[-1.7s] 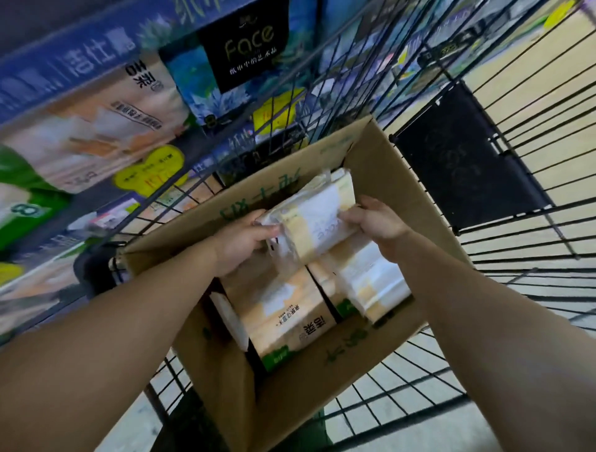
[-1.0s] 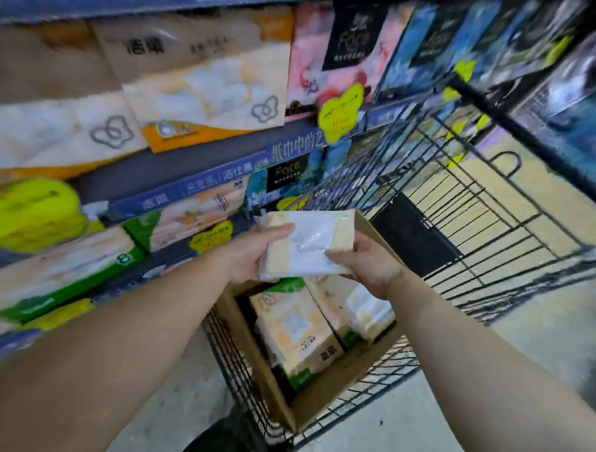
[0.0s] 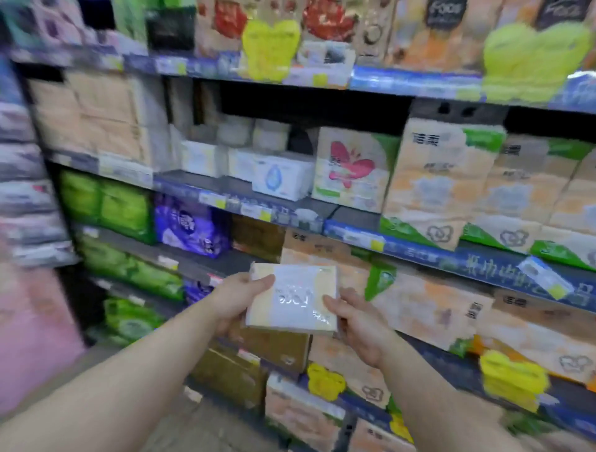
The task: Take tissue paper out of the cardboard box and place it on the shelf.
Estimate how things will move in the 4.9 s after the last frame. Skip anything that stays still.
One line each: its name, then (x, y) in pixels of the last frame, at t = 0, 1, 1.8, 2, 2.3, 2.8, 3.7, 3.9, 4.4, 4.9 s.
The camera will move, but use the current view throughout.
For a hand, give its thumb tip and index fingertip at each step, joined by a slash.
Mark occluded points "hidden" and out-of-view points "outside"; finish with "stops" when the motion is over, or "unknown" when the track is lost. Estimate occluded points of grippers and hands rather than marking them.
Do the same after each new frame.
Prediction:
cream and white Face tissue packs: (292, 297) (204, 163) (198, 151) (205, 153) (210, 167) (224, 165) stops
left hand: (272, 280)/(273, 289) (198, 153)/(194, 152) (196, 149)/(203, 135) (197, 157)/(205, 150) (198, 172)/(206, 167) (209, 168)/(213, 166) (193, 151)/(193, 145) (190, 155)/(190, 141) (189, 155)/(190, 140) (254, 199)/(265, 182)
right hand: (324, 302)/(319, 294) (213, 167)/(234, 162) (206, 124)/(228, 121) (206, 147)/(232, 134) (213, 172)/(238, 154) (232, 165)/(248, 154) (218, 168)/(226, 154) (219, 166)/(226, 153) (220, 168)/(229, 154) (274, 204)/(291, 189)

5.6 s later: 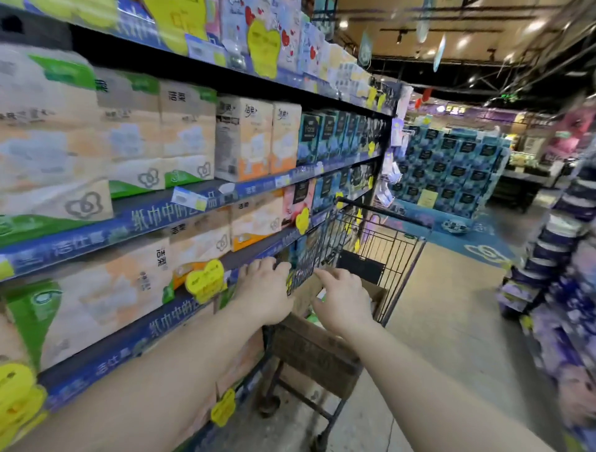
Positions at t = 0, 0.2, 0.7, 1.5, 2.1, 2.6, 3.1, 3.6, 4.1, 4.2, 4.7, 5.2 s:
cream and white Face tissue packs: hidden hidden (354, 274) (347, 296) (349, 303) (350, 307) (333, 279) (258, 281) hidden hidden hidden hidden
left hand: (297, 292)/(289, 259) (323, 267)/(317, 244) (342, 266)/(336, 252) (350, 303)/(339, 301) (342, 303)/(346, 311) (347, 310)/(349, 309) (323, 282)/(328, 284) (246, 296)/(238, 294) unknown
right hand: (314, 293)/(316, 263) (337, 266)/(339, 246) (358, 265)/(361, 253) (357, 289)/(354, 285) (350, 290)/(355, 291) (354, 297)/(358, 299) (342, 275)/(334, 273) (267, 270)/(255, 277) outside unknown

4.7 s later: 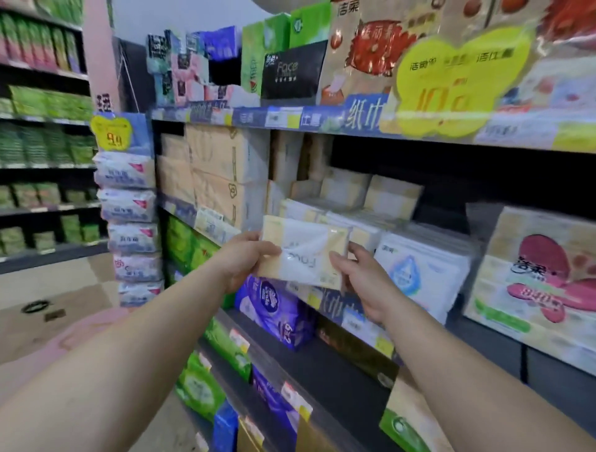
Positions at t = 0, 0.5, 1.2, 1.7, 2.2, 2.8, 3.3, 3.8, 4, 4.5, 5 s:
cream and white Face tissue packs: (303, 253) (303, 243) (292, 230) (288, 235) (295, 232) (289, 226) (284, 223) stops
left hand: (277, 253)/(283, 243) (282, 235)/(287, 226) (291, 222)/(306, 203) (267, 232)/(275, 222) (273, 222)/(277, 216) (279, 231)/(282, 225) (338, 288)/(348, 269) unknown
right hand: (329, 253)/(331, 242) (305, 250)/(329, 237) (288, 206)/(322, 178) (290, 250)/(311, 239) (292, 233)/(298, 233) (290, 228)/(295, 229) (360, 301)/(389, 290) unknown

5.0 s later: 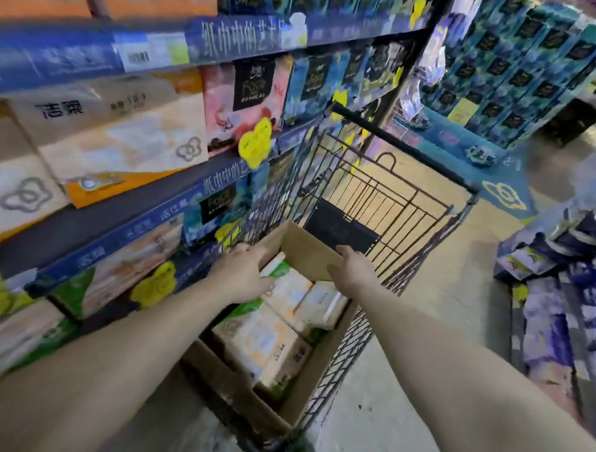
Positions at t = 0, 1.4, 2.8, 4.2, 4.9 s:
left hand: (278, 280)/(266, 250) (320, 315)/(313, 328) unknown
right hand: (328, 264)/(337, 246) (332, 295)/(334, 289) unknown

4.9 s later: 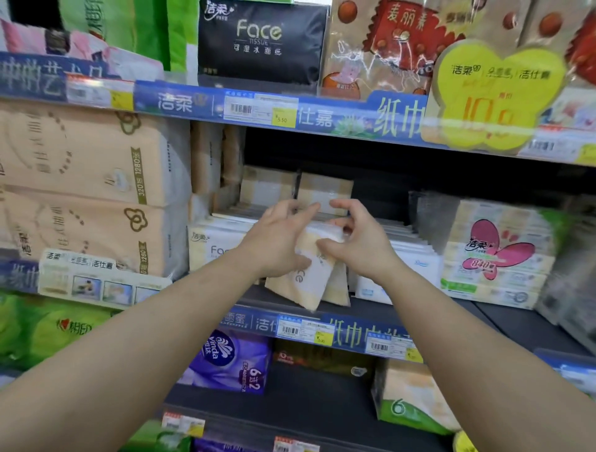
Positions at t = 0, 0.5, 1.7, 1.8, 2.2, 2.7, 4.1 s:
cream and white Face tissue packs: (309, 266) (291, 265) (308, 267) (308, 267) (306, 267) (306, 267) hidden
left hand: (312, 258)/(315, 199) (281, 258)/(263, 250) (281, 276)/(279, 266) (280, 275)/(277, 265) (289, 277)/(282, 246) outside outside
right hand: (317, 240)/(329, 201) (312, 295)/(338, 249) (337, 270)/(332, 269) (336, 272)/(334, 267) (363, 287)/(367, 273) outside outside

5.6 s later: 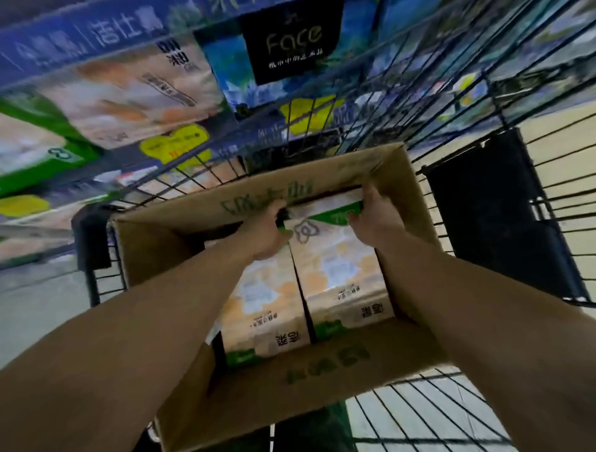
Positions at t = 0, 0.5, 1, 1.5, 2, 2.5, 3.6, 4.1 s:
cream and white Face tissue pack: (324, 202) (327, 208) (322, 210) (312, 223) (308, 226) (302, 253) (164, 270) outside
left hand: (289, 233)/(279, 202) (306, 234)/(296, 216) (298, 246)/(296, 228) (295, 274)/(295, 254) (296, 273)/(294, 257) (289, 301)/(289, 299) (121, 298)/(115, 296) outside
right hand: (349, 212)/(363, 177) (341, 224)/(353, 190) (340, 227)/(333, 205) (348, 223)/(367, 209) (339, 211)/(344, 225) (330, 233)/(338, 242) (203, 244)/(207, 247) outside

